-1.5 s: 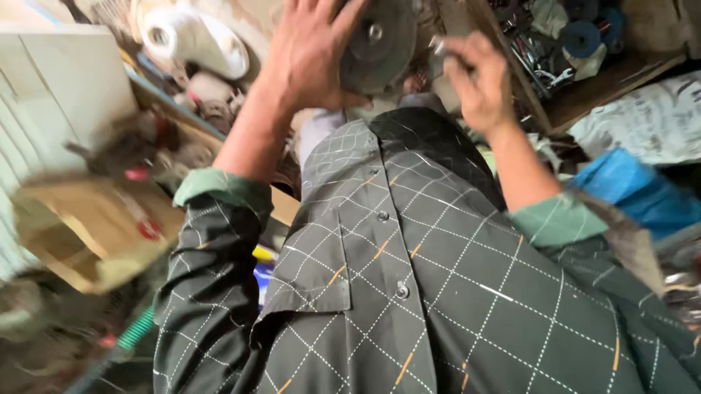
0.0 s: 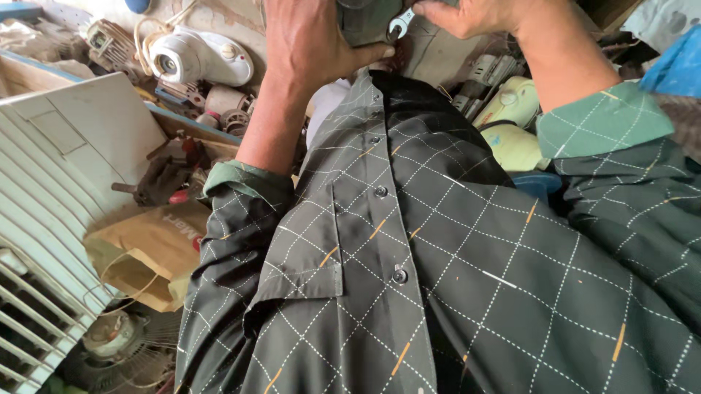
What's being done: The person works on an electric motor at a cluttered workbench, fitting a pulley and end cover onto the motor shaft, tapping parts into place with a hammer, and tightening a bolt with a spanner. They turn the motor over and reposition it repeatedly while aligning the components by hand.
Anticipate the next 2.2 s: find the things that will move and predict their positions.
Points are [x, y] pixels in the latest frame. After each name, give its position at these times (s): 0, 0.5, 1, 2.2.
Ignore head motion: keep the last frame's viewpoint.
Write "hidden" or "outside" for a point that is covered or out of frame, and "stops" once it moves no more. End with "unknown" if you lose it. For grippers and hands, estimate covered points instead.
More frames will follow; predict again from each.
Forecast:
silver open-ended spanner: hidden [392, 88] hidden outside

